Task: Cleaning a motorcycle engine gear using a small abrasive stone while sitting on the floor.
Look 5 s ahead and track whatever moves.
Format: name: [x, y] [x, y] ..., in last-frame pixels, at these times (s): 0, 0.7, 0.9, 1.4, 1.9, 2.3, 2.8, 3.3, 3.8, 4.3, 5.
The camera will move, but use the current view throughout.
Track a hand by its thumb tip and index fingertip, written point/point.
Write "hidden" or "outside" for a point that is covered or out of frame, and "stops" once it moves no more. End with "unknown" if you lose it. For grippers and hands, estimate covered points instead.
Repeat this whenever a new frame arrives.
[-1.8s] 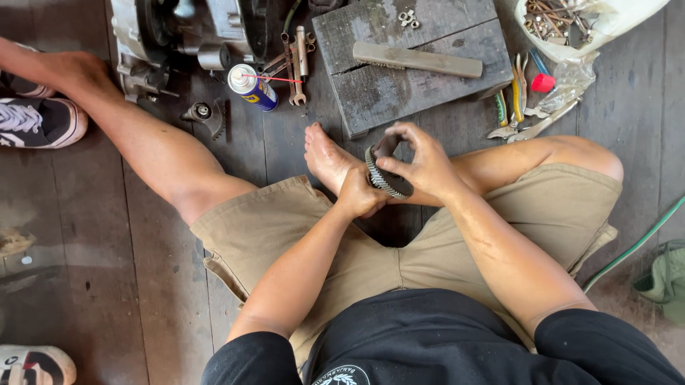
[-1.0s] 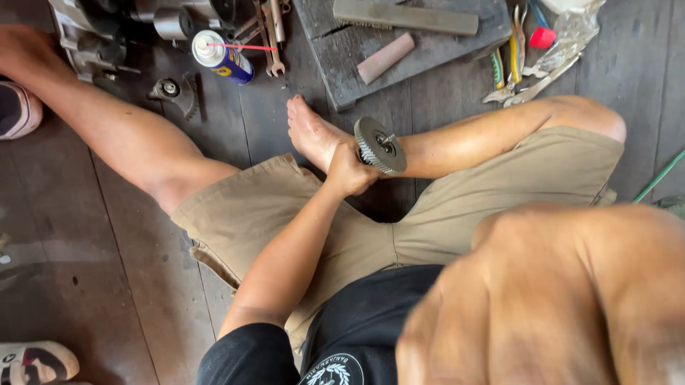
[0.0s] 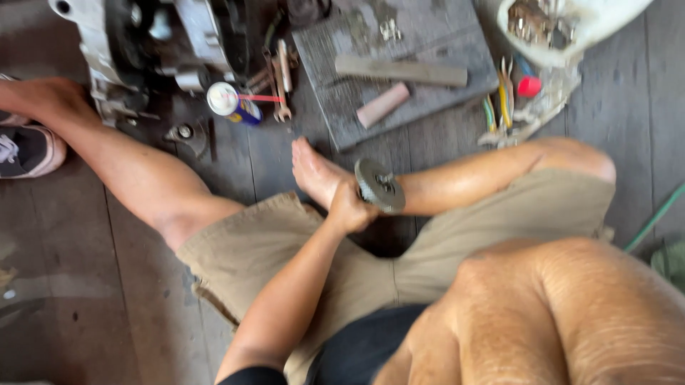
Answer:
round steel gear on shaft: [380, 185] [387, 193] [390, 194] [388, 190] [386, 189] [387, 190] [387, 191] [387, 191] [387, 191] [403, 222] [383, 189]
left hand: [384, 209]/[377, 200] [399, 211]/[386, 206] [401, 211]/[390, 203] [402, 206]/[391, 203] [396, 206]/[386, 193] [397, 208]/[387, 196] [396, 209]/[388, 198] [399, 209]/[390, 200] [403, 209]/[394, 206] [403, 222]/[396, 223] [398, 211]/[391, 216]
right hand: outside [384, 149]/[380, 115] [389, 146]/[388, 113] [375, 148]/[390, 109] [372, 152]/[387, 106] [373, 152]/[388, 110] [381, 146]/[390, 110] [380, 145]/[387, 109] [377, 147]/[385, 116] [369, 209]/[345, 167] [379, 180]/[381, 180]

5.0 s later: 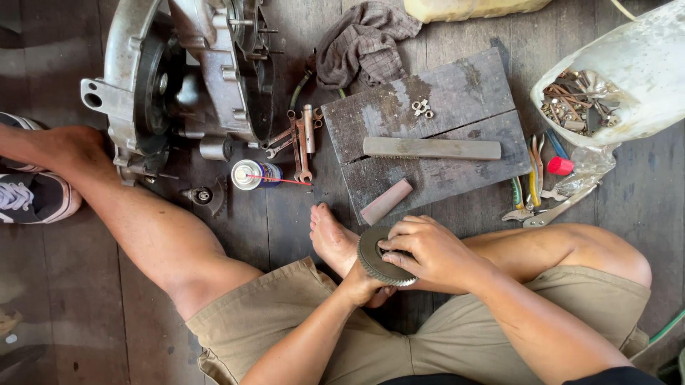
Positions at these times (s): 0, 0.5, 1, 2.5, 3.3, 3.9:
round steel gear on shaft: [386, 256] [381, 248] [379, 251] [395, 253] [394, 292] [395, 296]
small pinkish abrasive stone: [386, 201] [386, 201] [386, 201] [424, 210] [425, 325] [437, 341]
left hand: [401, 275]/[394, 279] [389, 265]/[387, 267] [387, 273]/[398, 270] [406, 276]/[398, 276] [405, 307]/[393, 292] [400, 304]/[392, 290]
right hand: [383, 257]/[385, 253] [389, 272]/[380, 248] [385, 279]/[379, 249] [421, 225]/[413, 185] [426, 339]/[407, 319] [441, 352]/[415, 335]

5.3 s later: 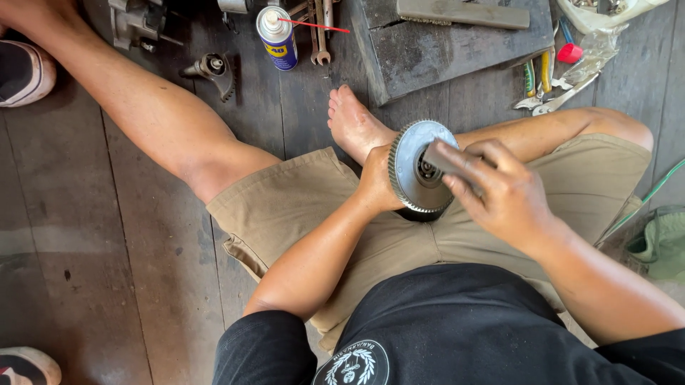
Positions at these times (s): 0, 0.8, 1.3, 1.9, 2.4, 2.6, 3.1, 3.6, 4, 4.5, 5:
small pinkish abrasive stone: [452, 161] [458, 146] [455, 147] [442, 149] [443, 145] [437, 170] [437, 143] [438, 133] [437, 135] [436, 120] [420, 145]
right hand: [450, 179]/[438, 150] [456, 150]/[452, 137] [463, 151]/[454, 140] [455, 148]/[442, 144] [453, 150]/[436, 136] [434, 165]/[412, 157] [446, 145]/[423, 135] [437, 154]/[416, 148] [442, 152]/[420, 146] [437, 146]/[414, 138] [425, 166]/[402, 153]

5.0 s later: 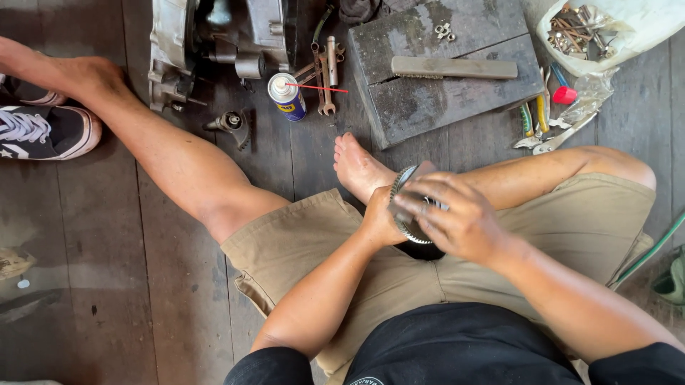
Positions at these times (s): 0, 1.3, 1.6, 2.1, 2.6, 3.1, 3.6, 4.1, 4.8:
round steel gear on shaft: [421, 204] [419, 196] [419, 199] [425, 198] [421, 194] [416, 189] [411, 184] [413, 182] [419, 189]
small pinkish abrasive stone: [413, 188] [413, 171] [412, 171] [439, 165] [450, 180] [451, 194] [446, 201] [450, 198] [414, 217]
left hand: [430, 211]/[404, 217] [430, 206]/[401, 211] [430, 208]/[401, 212] [434, 213]/[403, 216] [429, 205]/[401, 210] [428, 201]/[401, 206] [424, 193]/[405, 202] [424, 194]/[408, 201] [428, 206]/[411, 207]
right hand: [419, 207]/[397, 196] [416, 254]/[397, 179] [417, 251]/[400, 176] [428, 229]/[422, 159] [438, 240]/[438, 173] [440, 261]/[439, 192] [440, 278]/[433, 204] [440, 280]/[439, 197] [418, 291]/[399, 223]

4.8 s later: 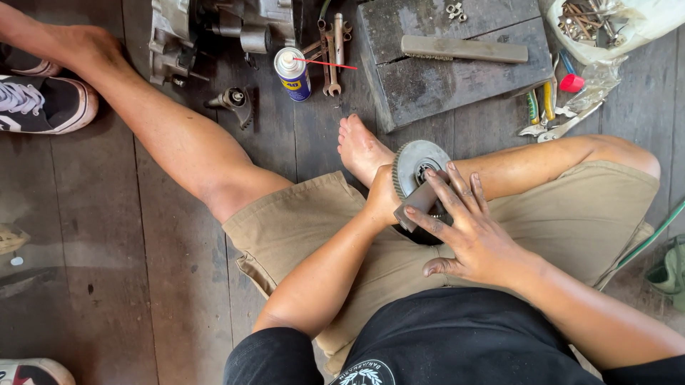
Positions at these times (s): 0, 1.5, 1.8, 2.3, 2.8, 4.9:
round steel gear on shaft: [424, 175] [424, 178] [414, 167] [424, 190] [416, 168] [375, 144]
small pinkish abrasive stone: [418, 202] [444, 165] [443, 189] [417, 181] [451, 143] [432, 72]
left hand: [433, 192]/[415, 194] [435, 196]/[409, 194] [425, 185]/[417, 156] [428, 184]/[417, 152] [424, 177]/[409, 143] [401, 145]/[361, 106]
right hand: [421, 277]/[404, 208] [438, 239]/[437, 161] [440, 272]/[431, 188] [420, 238]/[408, 164] [465, 154]/[464, 153] unknown

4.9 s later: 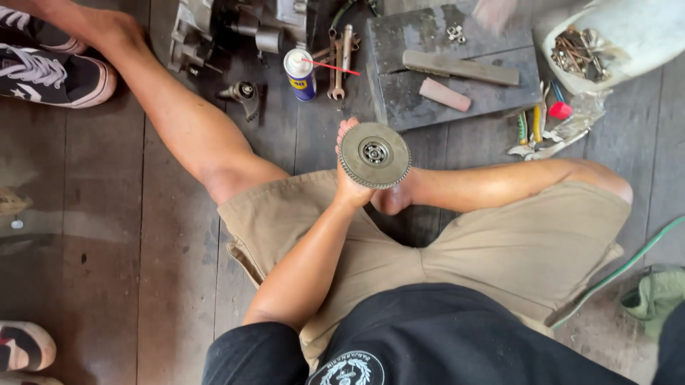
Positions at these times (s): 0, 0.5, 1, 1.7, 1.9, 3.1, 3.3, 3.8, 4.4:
round steel gear on shaft: [375, 155] [401, 180] [379, 222] [375, 244] [388, 245] [398, 234] [403, 248] [405, 259] [395, 245]
gray-brown cloth rag: hidden [531, 155] [431, 209] [415, 205] [413, 211] [401, 204] [392, 204] [387, 200] [394, 201]
left hand: [399, 160]/[367, 118] [415, 195]/[402, 183] [388, 231]/[374, 224] [383, 261]/[373, 248] [386, 259]/[377, 241] [410, 253]/[385, 236] [411, 260]/[388, 241] [407, 269]/[389, 249] [404, 267]/[374, 252]

